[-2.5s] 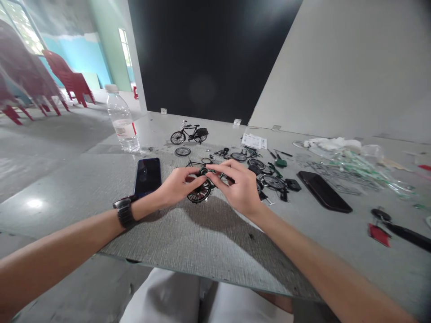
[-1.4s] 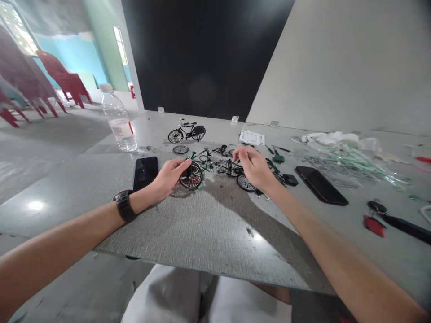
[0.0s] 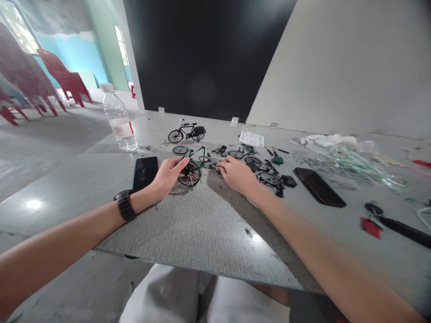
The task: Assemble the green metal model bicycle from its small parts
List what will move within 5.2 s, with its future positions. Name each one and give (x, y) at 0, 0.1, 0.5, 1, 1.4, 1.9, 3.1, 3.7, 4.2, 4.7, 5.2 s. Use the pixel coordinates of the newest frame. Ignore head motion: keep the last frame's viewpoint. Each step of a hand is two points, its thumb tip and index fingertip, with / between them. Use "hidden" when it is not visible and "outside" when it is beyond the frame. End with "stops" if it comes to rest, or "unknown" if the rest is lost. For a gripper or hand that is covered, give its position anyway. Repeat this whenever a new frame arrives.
green model bicycle frame with rear wheel: (194, 169) (194, 169) (195, 169) (195, 169) (195, 169) (195, 169) (193, 160) (194, 160) stops
left hand: (191, 158)/(190, 167) (190, 158)/(189, 168) (191, 159)/(189, 170) (191, 159)/(190, 171) (192, 159)/(189, 171) (192, 159)/(187, 171) (195, 162)/(196, 153) (195, 163)/(196, 150) (196, 164)/(198, 151) stops
right hand: (222, 167)/(217, 167) (221, 168)/(217, 167) (220, 167)/(217, 167) (221, 168)/(215, 167) (220, 168)/(214, 167) (222, 164)/(216, 165) (203, 166)/(203, 165) (204, 164)/(205, 171) (205, 164)/(206, 174) (204, 166)/(205, 175) (203, 167)/(209, 173)

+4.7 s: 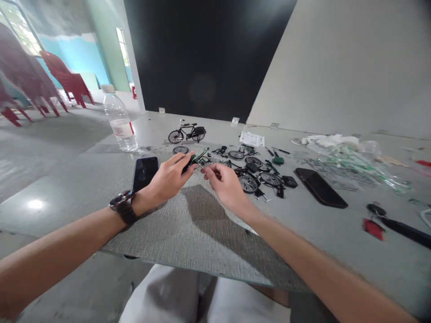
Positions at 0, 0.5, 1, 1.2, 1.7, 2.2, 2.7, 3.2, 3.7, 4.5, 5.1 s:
green model bicycle frame with rear wheel: (195, 160) (196, 160) (197, 159) (196, 158) (197, 160) (198, 164) (198, 168) stops
left hand: (195, 166)/(198, 152) (196, 167)/(199, 155) (195, 168)/(198, 153) (195, 166)/(197, 149) (195, 169)/(198, 156) (197, 168)/(197, 156) (197, 177)/(199, 161) (202, 180)/(205, 163) (203, 191)/(207, 160) (200, 171)/(205, 163) (200, 172)/(201, 159)
right hand: (204, 166)/(204, 175) (203, 168)/(208, 174) (204, 168)/(208, 173) (204, 169)/(205, 170) (204, 169)/(204, 172) (204, 168)/(210, 167) (207, 168)/(207, 173) (213, 166)/(210, 170) (207, 165)/(207, 182) (210, 164)/(208, 172) (214, 167)/(213, 179)

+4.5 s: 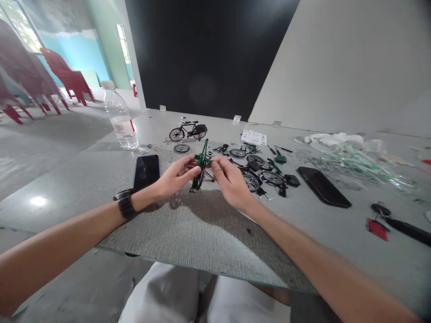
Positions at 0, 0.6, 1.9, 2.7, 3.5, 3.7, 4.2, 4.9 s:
right hand: (212, 162)/(209, 171) (216, 164)/(215, 177) (219, 159)/(217, 172) (214, 160)/(215, 174) (211, 164)/(216, 173) (212, 166)/(215, 173) (212, 166)/(215, 173) (221, 156)/(222, 174)

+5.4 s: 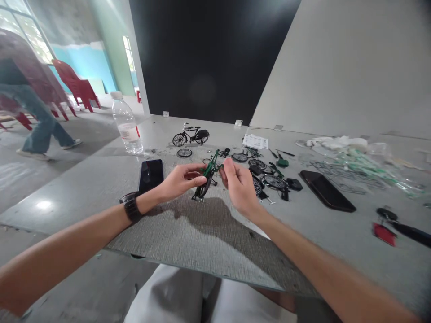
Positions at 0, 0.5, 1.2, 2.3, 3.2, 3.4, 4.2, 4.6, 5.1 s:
green model bicycle frame with rear wheel: (209, 172) (206, 170) (201, 167) (205, 168) (198, 162) (198, 162) (199, 164) (200, 165) (203, 171)
left hand: (208, 179)/(212, 169) (205, 174)/(206, 163) (202, 172)/(200, 161) (203, 173)/(197, 159) (196, 161)/(192, 161) (197, 162)/(193, 162) (197, 164)/(195, 161) (199, 165)/(195, 165) (205, 175)/(203, 166)
right hand: (225, 160)/(228, 181) (221, 165)/(221, 185) (204, 185)/(214, 177) (227, 158)/(227, 163) (222, 173)/(216, 168) (219, 175)/(213, 169) (225, 169)/(218, 168) (233, 157)/(229, 157) (230, 162)/(221, 155)

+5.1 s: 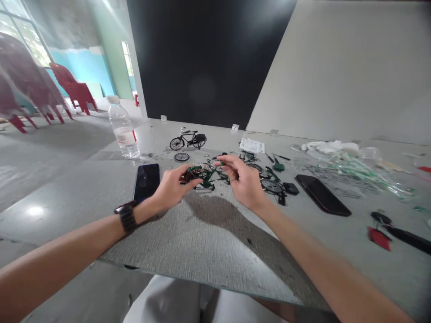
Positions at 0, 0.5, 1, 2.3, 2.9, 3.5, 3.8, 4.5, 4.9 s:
green model bicycle frame with rear wheel: (199, 175) (202, 176) (203, 177) (211, 170) (206, 178) (205, 174) (196, 167) (183, 160) (184, 162)
left hand: (202, 180)/(199, 170) (202, 180)/(199, 172) (201, 179)/(199, 174) (202, 178)/(200, 174) (204, 182)/(200, 172) (200, 178)/(196, 170) (193, 167)/(189, 165) (180, 163)/(176, 158) (183, 166)/(179, 160)
right hand: (226, 166)/(217, 159) (221, 169)/(213, 164) (217, 174)/(211, 162) (226, 167)/(223, 156) (221, 173)/(214, 160) (221, 171)/(216, 159) (236, 160)/(233, 155) (223, 170)/(219, 167) (222, 171)/(218, 167)

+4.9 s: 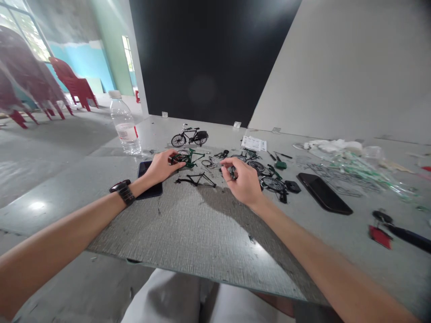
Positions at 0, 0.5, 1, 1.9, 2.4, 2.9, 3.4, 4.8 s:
green model bicycle frame with rear wheel: (186, 159) (187, 160) (201, 165) (194, 155) (187, 160) stops
left hand: (185, 163)/(181, 157) (185, 162)/(182, 160) (196, 171)/(195, 163) (191, 163)/(185, 157) (185, 160)/(181, 155) (170, 148)/(172, 147) (168, 165)/(171, 168) (170, 160)/(174, 158)
right hand: (225, 168)/(220, 165) (222, 169)/(219, 166) (215, 172)/(214, 169) (209, 174)/(212, 177) (213, 172)/(213, 175) (216, 172)/(215, 175) (220, 171)/(218, 172) (232, 168)/(234, 167)

